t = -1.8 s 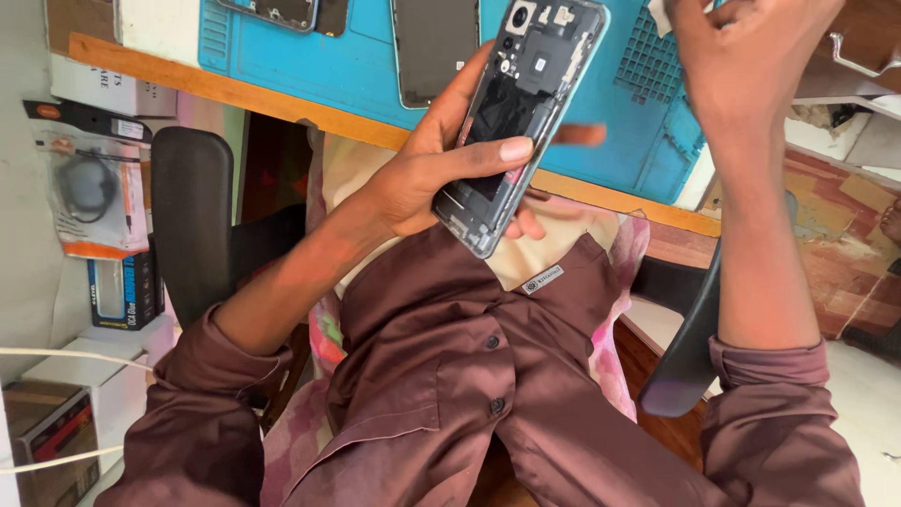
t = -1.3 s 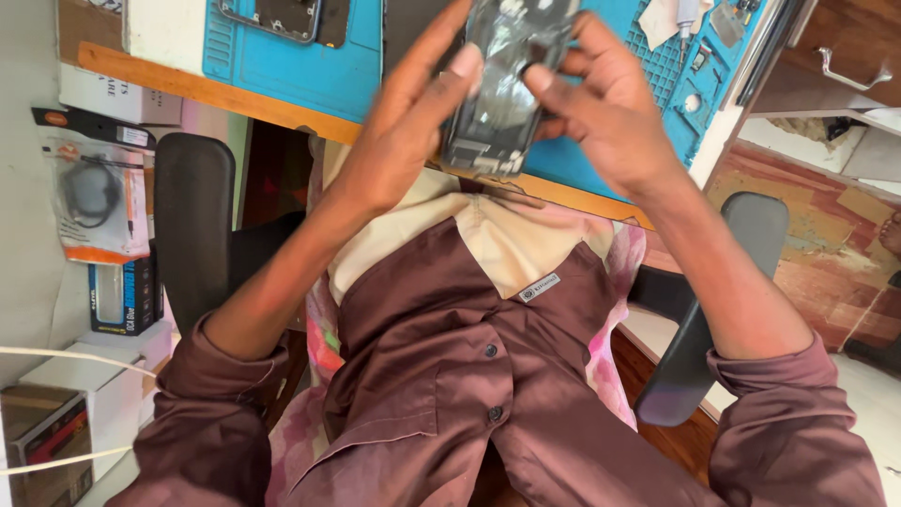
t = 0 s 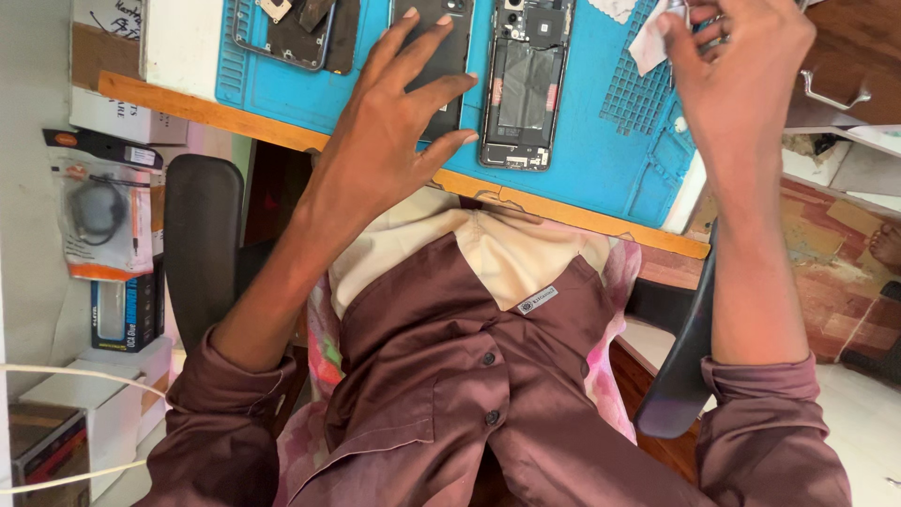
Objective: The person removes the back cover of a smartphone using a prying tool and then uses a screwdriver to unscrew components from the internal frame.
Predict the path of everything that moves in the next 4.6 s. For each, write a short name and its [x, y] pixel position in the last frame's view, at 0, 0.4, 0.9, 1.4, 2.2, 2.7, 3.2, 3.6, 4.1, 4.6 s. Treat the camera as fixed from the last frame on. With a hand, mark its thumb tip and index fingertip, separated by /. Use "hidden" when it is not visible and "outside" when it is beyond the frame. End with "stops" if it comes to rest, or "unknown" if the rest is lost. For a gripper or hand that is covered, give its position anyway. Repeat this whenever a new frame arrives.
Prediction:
silver precision screwdriver: [677, 17] [698, 29] [631, 112] outside [598, 17] [603, 17] [601, 23] [621, 22] outside outside
left hand: [469, 141]/[469, 83] [469, 138]/[472, 93] [470, 146]/[473, 112] [471, 156]/[475, 112] [469, 147]/[472, 98] [453, 93]/[447, 76] [452, 97]/[445, 84] [479, 122]/[463, 74] [436, 77]/[419, 72] [425, 76]/[418, 63]
right hand: [678, 36]/[689, 10] [685, 56]/[719, 6] [640, 135]/[636, 42] outside [612, 28]/outside [662, 16]/outside [658, 7]/outside [600, 41]/outside [605, 8]/outside [589, 10]/outside

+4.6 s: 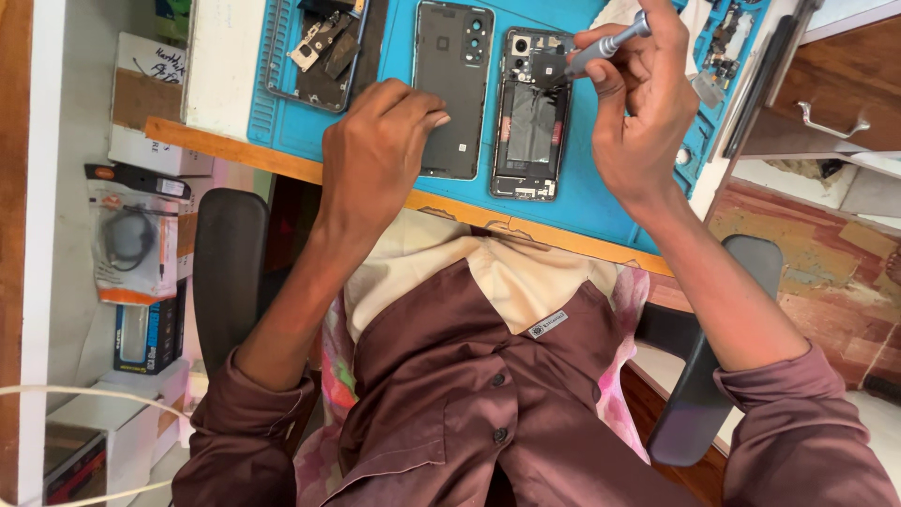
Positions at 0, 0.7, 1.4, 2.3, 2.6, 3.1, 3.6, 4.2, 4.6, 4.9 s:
silver precision screwdriver: [602, 49] [554, 49] [556, 48] [574, 52] [571, 62] [570, 71] [571, 60] stops
left hand: [442, 115]/[436, 104] [442, 111]/[439, 98] [532, 119]/[537, 48] [534, 124]/[532, 64] [537, 113]/[534, 62] [528, 100]/[530, 65] [527, 98]/[531, 59] [519, 85]/[527, 12] [522, 82]/[529, 16] [525, 73]/[523, 53]
right hand: [592, 59]/outside [540, 57]/[565, 9] [535, 56]/[563, 14] [588, 50]/outside [599, 52]/[583, 8] [601, 66]/[579, 21] [597, 58]/[582, 6] [613, 60]/[587, 5] [586, 67]/[580, 19] [571, 72]/[587, 10]

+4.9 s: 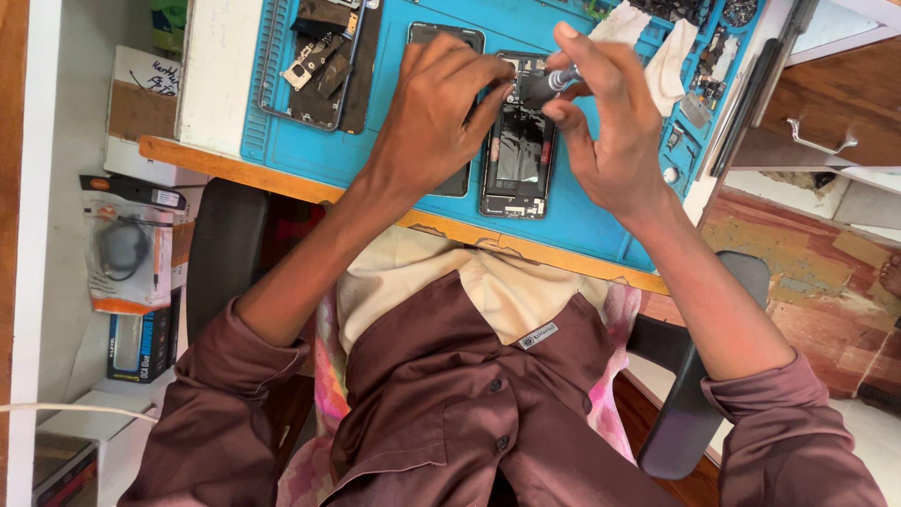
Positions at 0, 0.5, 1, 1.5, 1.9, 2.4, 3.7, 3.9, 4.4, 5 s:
silver precision screwdriver: [555, 82] [569, 78] [581, 61] [552, 51] [515, 72] [497, 83] [518, 66] [529, 61] [519, 63] [545, 57]
left hand: [510, 92]/[507, 74] [516, 112]/[511, 99] [432, 94]/[415, 87] [439, 124]/[419, 106] [442, 87]/[414, 85] [441, 81]/[414, 84] [454, 101]/[428, 100] [456, 105]/[429, 103] [461, 106]/[441, 104] [476, 117]/[451, 107]
right hand: [553, 93]/[564, 37] [572, 91]/[626, 13] [591, 69]/outside [532, 65]/outside [504, 84]/[519, 31] [523, 90]/[484, 48] [551, 81]/outside [523, 70]/outside [543, 74]/[528, 1] [531, 75]/outside

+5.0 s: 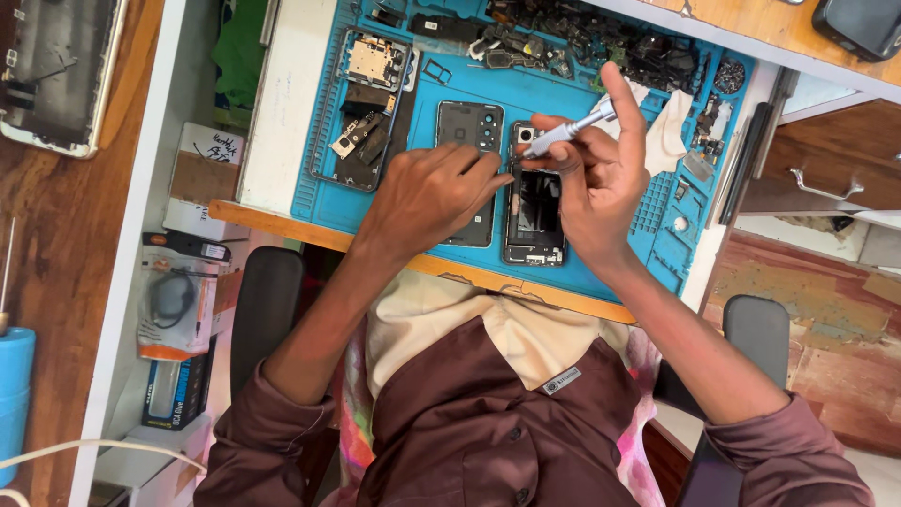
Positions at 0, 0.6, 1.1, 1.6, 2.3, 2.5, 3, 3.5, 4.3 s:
silver precision screwdriver: [566, 131] [595, 105] [576, 115] [556, 127] [561, 127] [559, 131] [562, 128] [554, 134] [562, 128]
left hand: [505, 181]/[482, 173] [460, 169]/[466, 160] [456, 181]/[455, 178] [465, 181]/[455, 178] [480, 183]/[454, 181] [482, 182]/[456, 179] stops
right hand: [554, 147]/[614, 80] [589, 113]/[654, 63] [566, 122]/[609, 73] [529, 133]/[552, 98] [559, 131]/[572, 84] [587, 144]/[572, 88] [561, 134]/[575, 88] [579, 150]/[563, 92] [575, 141]/[578, 84]

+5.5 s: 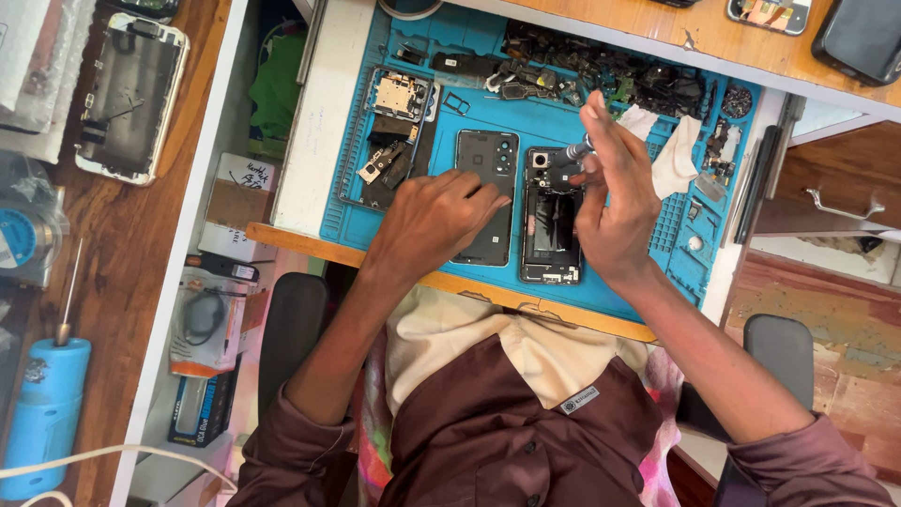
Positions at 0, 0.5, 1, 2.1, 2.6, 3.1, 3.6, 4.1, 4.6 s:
silver precision screwdriver: [574, 152] [571, 149] [577, 159] [631, 138] [610, 144] [614, 138] stops
left hand: [503, 204]/[479, 205] [501, 207]/[477, 206] [522, 199]/[509, 175] [490, 190]/[468, 187] [487, 194]/[468, 185] [489, 202]/[469, 191] [490, 203]/[470, 196] [494, 199]/[473, 193] [495, 197]/[473, 194]
right hand: [592, 161]/[589, 111] [575, 164]/[587, 109] [563, 175]/[612, 115] [620, 144]/[667, 104] [583, 153]/[615, 114] [593, 144]/[617, 119] [609, 148]/[619, 104] [608, 137]/[625, 92] [623, 138]/[625, 91]

